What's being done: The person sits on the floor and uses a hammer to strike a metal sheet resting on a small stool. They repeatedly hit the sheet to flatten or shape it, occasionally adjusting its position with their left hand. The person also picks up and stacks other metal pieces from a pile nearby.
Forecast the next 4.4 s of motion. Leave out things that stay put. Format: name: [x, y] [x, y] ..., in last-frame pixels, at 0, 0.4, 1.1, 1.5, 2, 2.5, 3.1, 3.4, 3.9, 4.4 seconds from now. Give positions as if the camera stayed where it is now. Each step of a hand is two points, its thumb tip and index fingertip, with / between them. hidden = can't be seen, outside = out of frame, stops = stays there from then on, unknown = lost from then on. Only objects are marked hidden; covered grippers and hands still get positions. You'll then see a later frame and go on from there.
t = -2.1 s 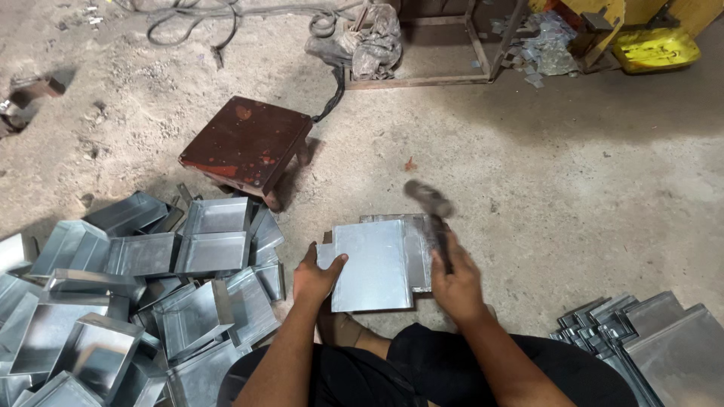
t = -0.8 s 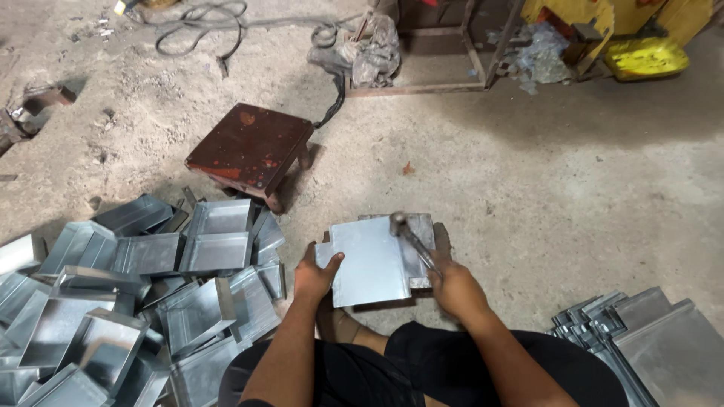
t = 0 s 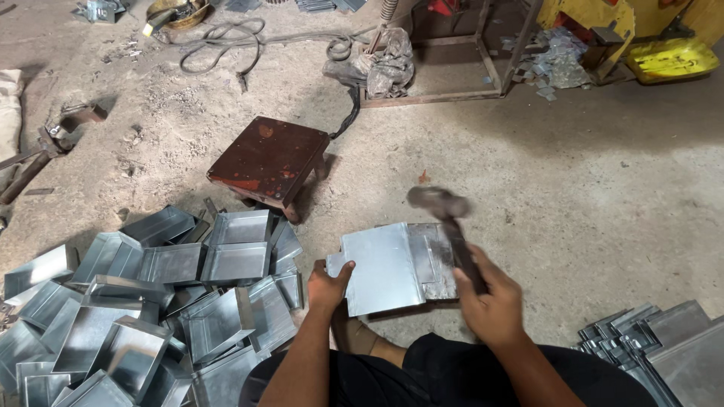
ball-peen hammer: [454, 234] [427, 258] [431, 247] [444, 260] [528, 274] [545, 279] [511, 276] [459, 241] [439, 256] [437, 262]
left hand: [353, 263]/[327, 264] [353, 267]/[327, 267] [351, 263]/[319, 259] [352, 267]/[317, 262] [353, 266]/[318, 259] [352, 265]/[319, 257] [350, 262]/[318, 254] [348, 260]/[316, 252] stops
right hand: [457, 276]/[465, 246] [433, 272]/[439, 248] [440, 276]/[448, 251] [441, 280]/[448, 257] [474, 282]/[493, 259] [500, 285]/[514, 266] [483, 286]/[496, 266] [461, 285]/[467, 260] [449, 290]/[453, 266] [446, 296]/[450, 272]

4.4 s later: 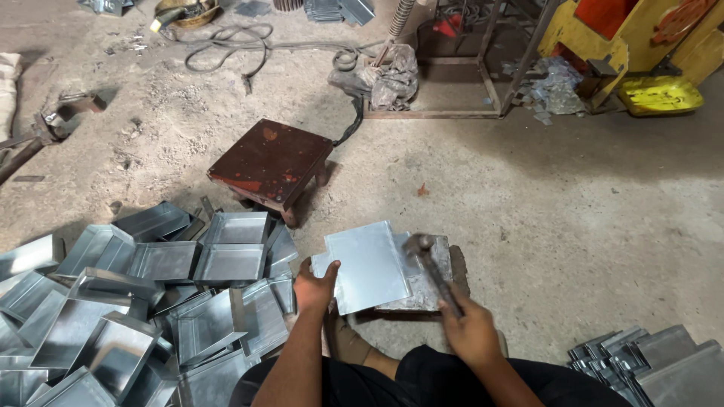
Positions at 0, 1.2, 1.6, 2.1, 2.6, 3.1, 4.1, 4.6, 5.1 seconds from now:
ball-peen hammer: [433, 271] [447, 272] [432, 283] [430, 286] [431, 298] [445, 293] [443, 259] [472, 253] [531, 247]
notched metal sheet: [366, 268] [363, 262] [360, 261] [358, 259] [357, 262] [360, 261] [364, 269] [364, 257] [394, 270]
left hand: [339, 263]/[306, 259] [333, 260]/[311, 265] [330, 258]/[309, 264] [329, 258]/[309, 267] [328, 261]/[309, 266] [328, 259]/[309, 264] [332, 261]/[313, 264] [325, 249]/[317, 247] [332, 283]/[341, 250]
right hand: [442, 306]/[446, 283] [451, 307]/[454, 283] [443, 314]/[444, 296] [446, 317]/[447, 299] [446, 329]/[446, 309] [461, 317]/[463, 299] [449, 288]/[453, 270] [469, 287]/[474, 270] [512, 270]/[511, 266]

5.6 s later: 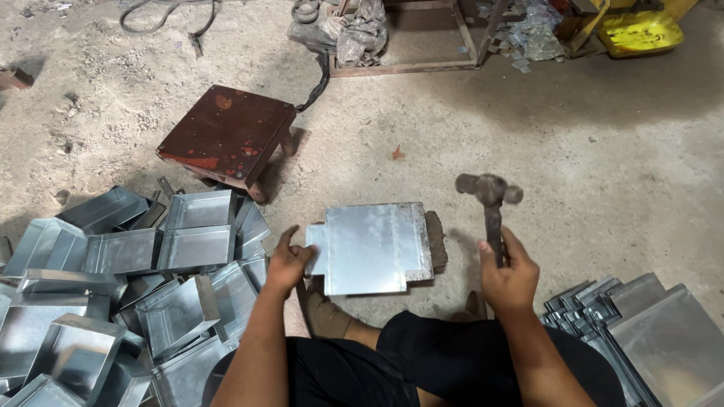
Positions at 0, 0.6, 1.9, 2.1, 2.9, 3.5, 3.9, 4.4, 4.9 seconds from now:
ball-peen hammer: [493, 222] [419, 230] [430, 249] [435, 235] [419, 255] [425, 258] [424, 274] [422, 289] [415, 295]
notched metal sheet: [364, 249] [346, 253] [346, 254] [341, 251] [336, 243] [335, 245] [332, 225] [463, 168] [462, 200]
left hand: [315, 250]/[298, 230] [310, 241]/[289, 241] [305, 240]/[284, 243] [301, 238]/[281, 240] [291, 236]/[277, 242] [255, 237]/[279, 253] [275, 233]/[279, 241] [474, 214]/[472, 220] [324, 254]/[327, 257]
right hand: [483, 243]/[496, 225] [422, 249]/[428, 227] [427, 270]/[432, 239] [434, 259]/[440, 238] [428, 277]/[430, 265] [430, 276]/[434, 266] [416, 285]/[429, 301] [422, 292]/[428, 285] [455, 268]/[468, 257]

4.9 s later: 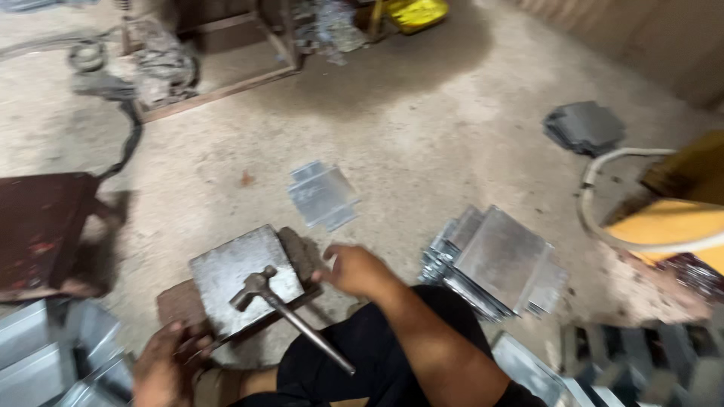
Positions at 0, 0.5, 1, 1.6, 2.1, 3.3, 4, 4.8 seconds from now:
ball-peen hammer: [288, 315] [288, 315] [288, 315] [285, 319] [322, 298] [275, 262] [262, 253] [305, 251]
notched metal sheet: [501, 260] [517, 259] [388, 246] [198, 315] [196, 331] [213, 333] [208, 333] [222, 322]
left hand: [176, 323]/[185, 323] [199, 313]/[204, 313] [190, 318]/[218, 315] [146, 338]/[144, 338] [147, 346]/[117, 353] [181, 328]/[137, 332] [172, 325]/[129, 330] [183, 317]/[143, 324]
right hand: [315, 278]/[329, 260] [479, 285]/[498, 258] [435, 251]/[423, 245] [288, 339]/[299, 285] [321, 315]/[315, 284] [274, 281]/[276, 255] [273, 273]/[275, 248] [293, 275]/[289, 253]

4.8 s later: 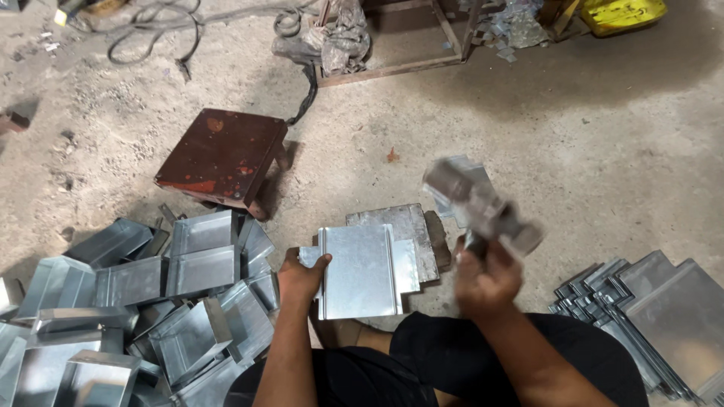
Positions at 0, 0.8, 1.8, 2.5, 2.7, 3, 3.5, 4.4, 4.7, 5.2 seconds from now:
ball-peen hammer: [481, 230] [411, 238] [439, 228] [412, 233] [489, 191] [406, 244] [401, 248] [498, 210] [406, 240] [406, 246]
notched metal sheet: [359, 271] [357, 270] [356, 268] [356, 269] [356, 266] [355, 266] [356, 264] [358, 263] [356, 262] [360, 256]
right hand: [463, 249]/[467, 227] [419, 255]/[421, 238] [435, 254]/[440, 233] [419, 257]/[424, 237] [476, 243]/[477, 215] [412, 261]/[415, 241] [414, 259]/[417, 234] [471, 250]/[475, 227] [419, 270]/[420, 246] [415, 259]/[417, 232]

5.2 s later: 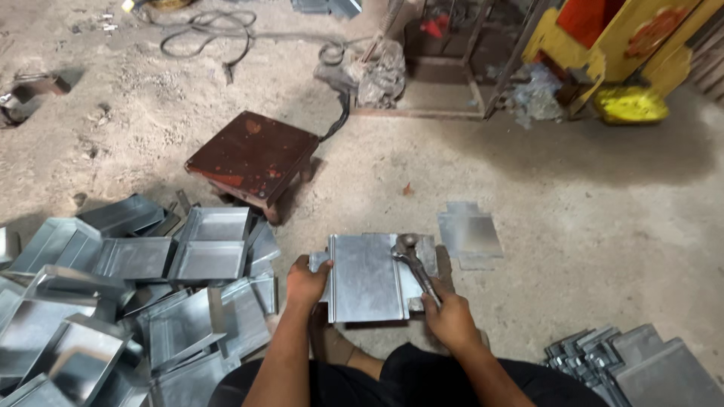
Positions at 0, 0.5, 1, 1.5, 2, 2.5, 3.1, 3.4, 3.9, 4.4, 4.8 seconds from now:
ball-peen hammer: [419, 272] [432, 273] [456, 268] [499, 286] [555, 289] [543, 272] [532, 276] [443, 260] [428, 272] [415, 284] [531, 289]
left hand: [332, 263]/[308, 259] [331, 263]/[310, 260] [328, 263]/[307, 255] [327, 264]/[306, 256] [326, 259]/[307, 252] [323, 263]/[309, 259] [321, 261]/[308, 261] [320, 257]/[308, 256] stops
right hand: [425, 286]/[431, 261] [425, 295]/[435, 274] [442, 292]/[448, 268] [470, 287]/[480, 272] [502, 299]/[514, 281] [494, 299]/[498, 284] [479, 293]/[485, 274] [446, 294]/[455, 273] [437, 301]/[443, 287] [422, 309]/[429, 293] [459, 306]/[475, 283]

